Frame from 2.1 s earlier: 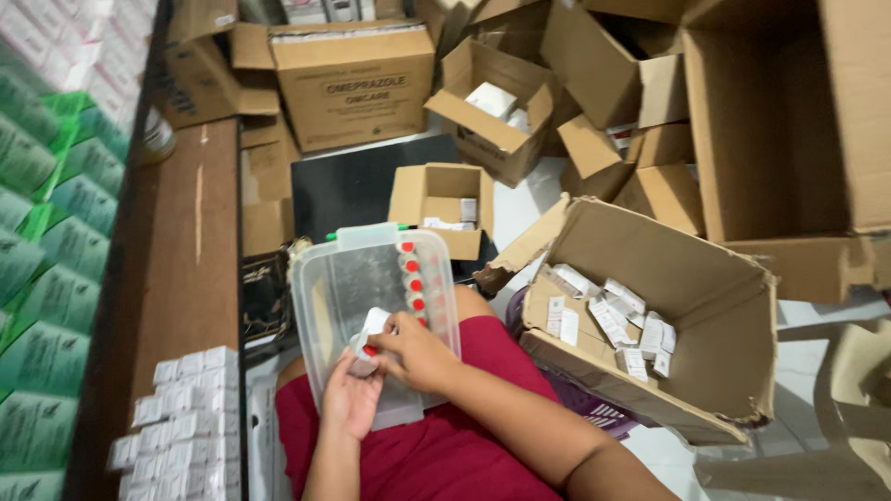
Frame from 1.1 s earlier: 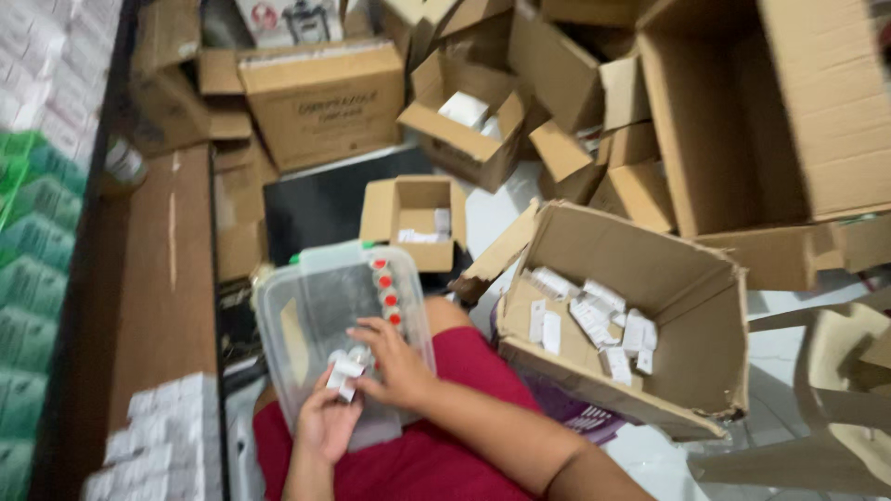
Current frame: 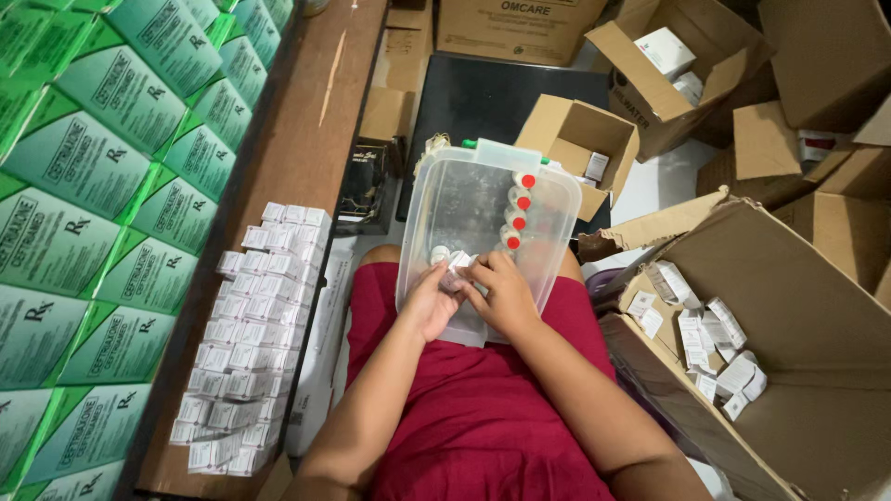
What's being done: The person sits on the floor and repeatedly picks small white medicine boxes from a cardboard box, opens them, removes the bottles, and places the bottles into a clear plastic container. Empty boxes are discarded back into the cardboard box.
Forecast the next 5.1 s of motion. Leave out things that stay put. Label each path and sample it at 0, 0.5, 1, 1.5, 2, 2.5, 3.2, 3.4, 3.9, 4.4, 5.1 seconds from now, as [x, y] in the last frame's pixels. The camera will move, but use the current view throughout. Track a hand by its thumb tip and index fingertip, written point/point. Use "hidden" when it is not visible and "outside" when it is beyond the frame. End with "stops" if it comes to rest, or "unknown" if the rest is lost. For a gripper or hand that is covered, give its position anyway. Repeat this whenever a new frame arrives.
clear plastic container: [487, 237] [487, 237] [484, 231] [483, 218] [477, 221] [476, 219] [497, 213] [491, 225] [470, 231] [468, 224] [482, 231]
small white medicine box: [458, 273] [462, 275] [467, 266] [316, 219] hidden hidden hidden hidden hidden hidden hidden
small white medicine box: [640, 305] [640, 305] [640, 305] [640, 305] [640, 305] [640, 305] [640, 305] [640, 305] [647, 345] [727, 298] [475, 257]
left hand: [443, 260]/[454, 258] [460, 269]/[459, 260] [472, 276]/[456, 247] [309, 226]/[299, 210] [313, 223]/[282, 214] [289, 210]/[273, 201] [533, 277]/[532, 255] [522, 288]/[521, 268] [505, 291]/[501, 274] [493, 276]/[488, 255] [498, 286]/[456, 235]
right hand: [462, 287]/[461, 269] [463, 301]/[462, 280] [512, 257]/[532, 218] [511, 260]/[528, 229] [504, 261]/[517, 232] [503, 261]/[515, 234] [567, 290]/[586, 261] [708, 303]/[719, 293] [652, 382]/[653, 347] [743, 329]/[752, 320] [482, 285]/[499, 261]

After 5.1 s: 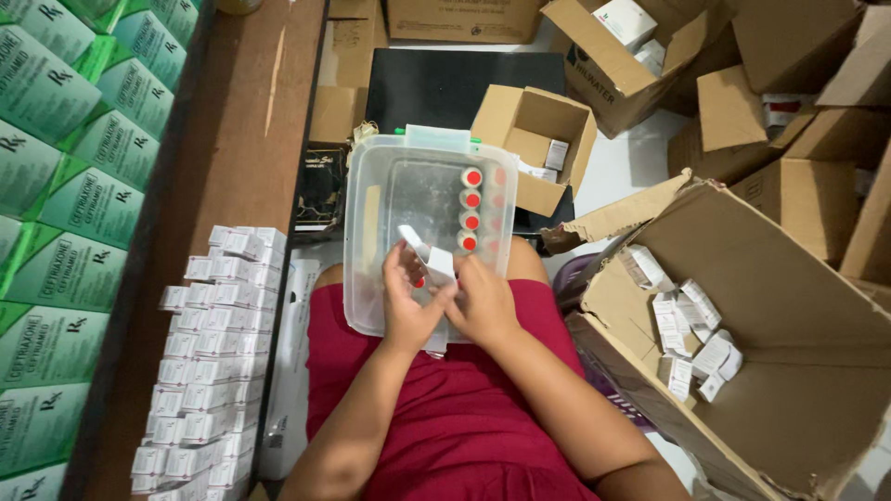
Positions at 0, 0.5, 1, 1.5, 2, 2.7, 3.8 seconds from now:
small white medicine box: [432, 260] [430, 275] [438, 297] [445, 305] [441, 308] [437, 285] [458, 269]
left hand: [454, 291]/[404, 242] [447, 296]/[407, 254] [442, 300]/[437, 274] [459, 305]/[440, 272] [458, 305]/[428, 258] [424, 264]/[425, 257] [447, 302]/[443, 286]
right hand: [436, 292]/[451, 265] [429, 304]/[447, 264] [464, 275]/[473, 235] [463, 261]/[461, 255] [457, 277]/[455, 274] [443, 310]/[426, 280] [475, 262]/[478, 260]

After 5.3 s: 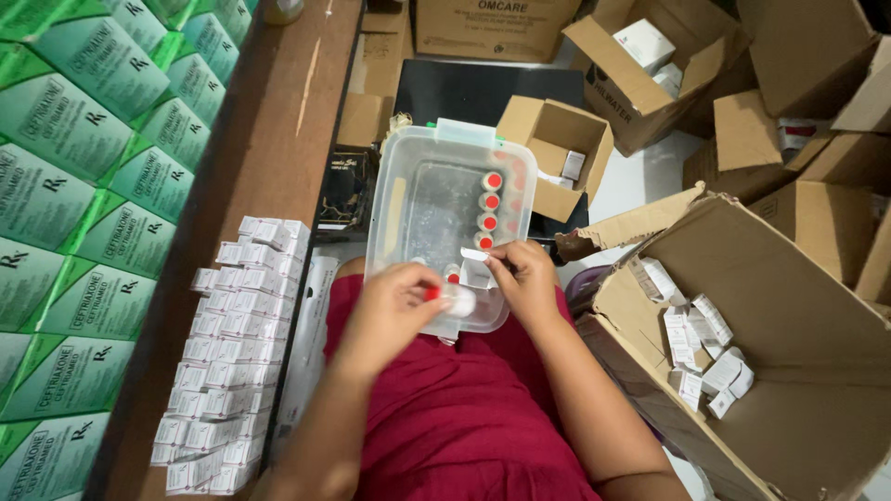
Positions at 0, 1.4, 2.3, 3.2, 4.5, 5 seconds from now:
small white medicine box: [476, 269] [475, 272] [454, 298] [462, 283] [456, 282] [447, 281]
red-capped glass vial: [450, 298] [477, 277] [456, 304] [466, 288] [463, 287] [450, 286]
left hand: [447, 303]/[438, 287] [479, 308]/[474, 249] [469, 318]/[447, 290] [468, 317]/[445, 276] [460, 314]/[442, 274] [464, 315]/[436, 278]
right hand: [487, 261]/[493, 257] [483, 252]/[484, 236] [538, 185]/[539, 177] [483, 263]/[466, 252] [467, 280]/[462, 273] [454, 290]/[447, 273]

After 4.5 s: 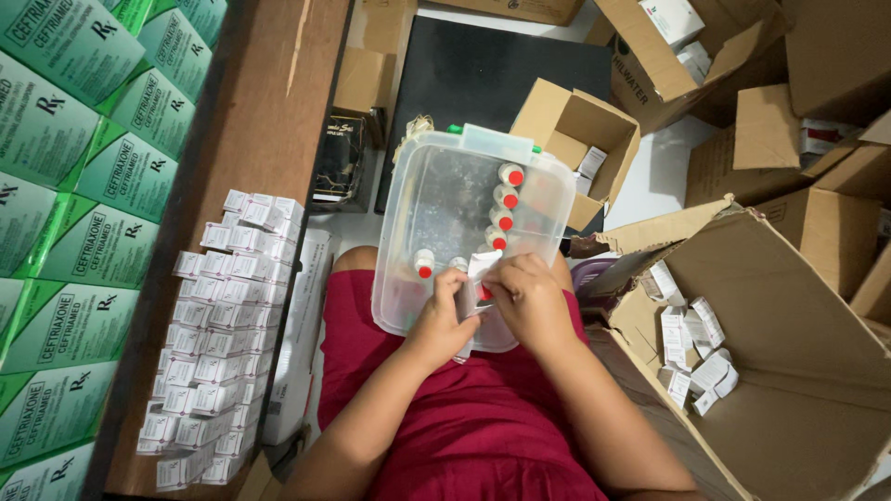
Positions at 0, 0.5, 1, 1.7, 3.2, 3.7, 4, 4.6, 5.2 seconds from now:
clear plastic container: [473, 239] [473, 239] [473, 239] [473, 239] [485, 218] [478, 222] [476, 229] [454, 216] [440, 226]
red-capped glass vial: [425, 264] [425, 264] [425, 264] [425, 264] [425, 264] [425, 264] [431, 265] [444, 265] [459, 266]
left hand: [476, 315]/[462, 274] [481, 319]/[457, 279] [484, 317]/[469, 279] [477, 310]/[465, 269] [159, 264]/[150, 262] [243, 274]/[193, 263] [443, 283]/[446, 267] [437, 278]/[436, 267] [472, 274]/[466, 263]
right hand: [492, 288]/[489, 281] [481, 303]/[474, 283] [493, 284]/[493, 253] [471, 306]/[469, 285] [495, 274]/[493, 262] [490, 276]/[487, 265] [497, 285]/[496, 272] [496, 289]/[497, 274] [623, 306]/[627, 304]

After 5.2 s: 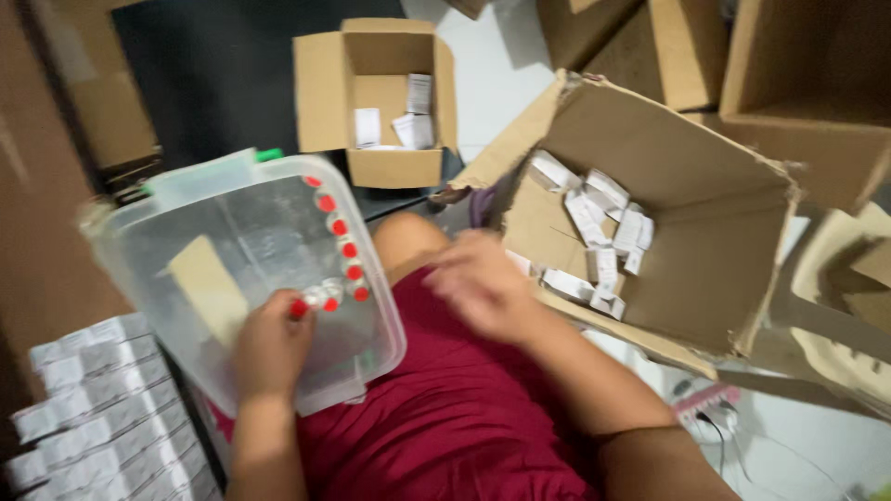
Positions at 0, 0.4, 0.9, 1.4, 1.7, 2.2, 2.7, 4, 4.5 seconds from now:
clear plastic container: [248, 285] [250, 272] [265, 281] stops
small white medicine box: [604, 270] [604, 270] [621, 236] [321, 358] [267, 377] [268, 385] [274, 378] [263, 391] [259, 392]
red-capped glass vial: [302, 305] [301, 297] [284, 327] [323, 335] [316, 360] [320, 354] [313, 349] [277, 361] [276, 359]
left hand: [313, 310]/[301, 303] [313, 298]/[289, 299] [243, 320]/[257, 317] [352, 343]/[341, 293] [280, 326]/[308, 299] [277, 322]/[312, 306] [305, 323]/[292, 301] [253, 338]/[227, 314] [249, 339]/[223, 324]
right hand: [444, 280]/[445, 277] [607, 245]/[607, 234] [610, 250]/[602, 242] [369, 363]/[357, 353] [343, 384]/[322, 343] [321, 370]/[312, 343] [329, 379]/[314, 334] [337, 376]/[329, 363] [340, 377]/[331, 368]

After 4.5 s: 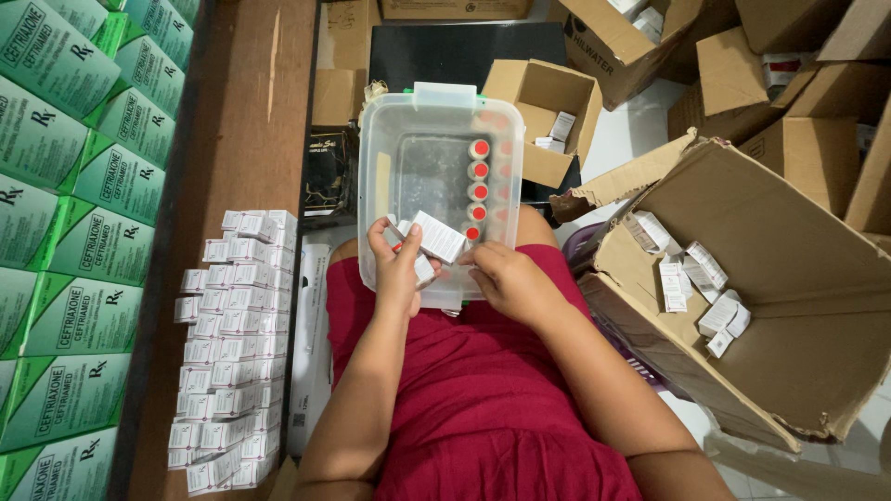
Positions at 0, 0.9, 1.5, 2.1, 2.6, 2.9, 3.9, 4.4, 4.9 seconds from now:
small white medicine box: [439, 237] [441, 237] [459, 262] [450, 251] [462, 251] [460, 268] [453, 242] stops
red-capped glass vial: [415, 262] [419, 265] [429, 271] [425, 268] [433, 264] [431, 280] [432, 254] [382, 237] [408, 203]
folded white paper leaflet: hidden hidden hidden hidden hidden [518, 134] [442, 193] [437, 205] [434, 203]
left hand: [415, 228]/[394, 218] [420, 230]/[398, 219] [444, 245]/[421, 218] [439, 244]/[425, 221] [446, 243]/[434, 229] [448, 260]/[433, 246] [462, 257]/[436, 234] [423, 237]/[381, 206] [433, 213]/[421, 192]
right hand: [473, 277]/[471, 265] [461, 269]/[470, 251] [459, 296]/[454, 233] [462, 295]/[454, 225] [574, 95]/[579, 85] [521, 134]/[523, 111] [449, 194]/[459, 190] [439, 206]/[447, 208] [436, 217]/[433, 210]

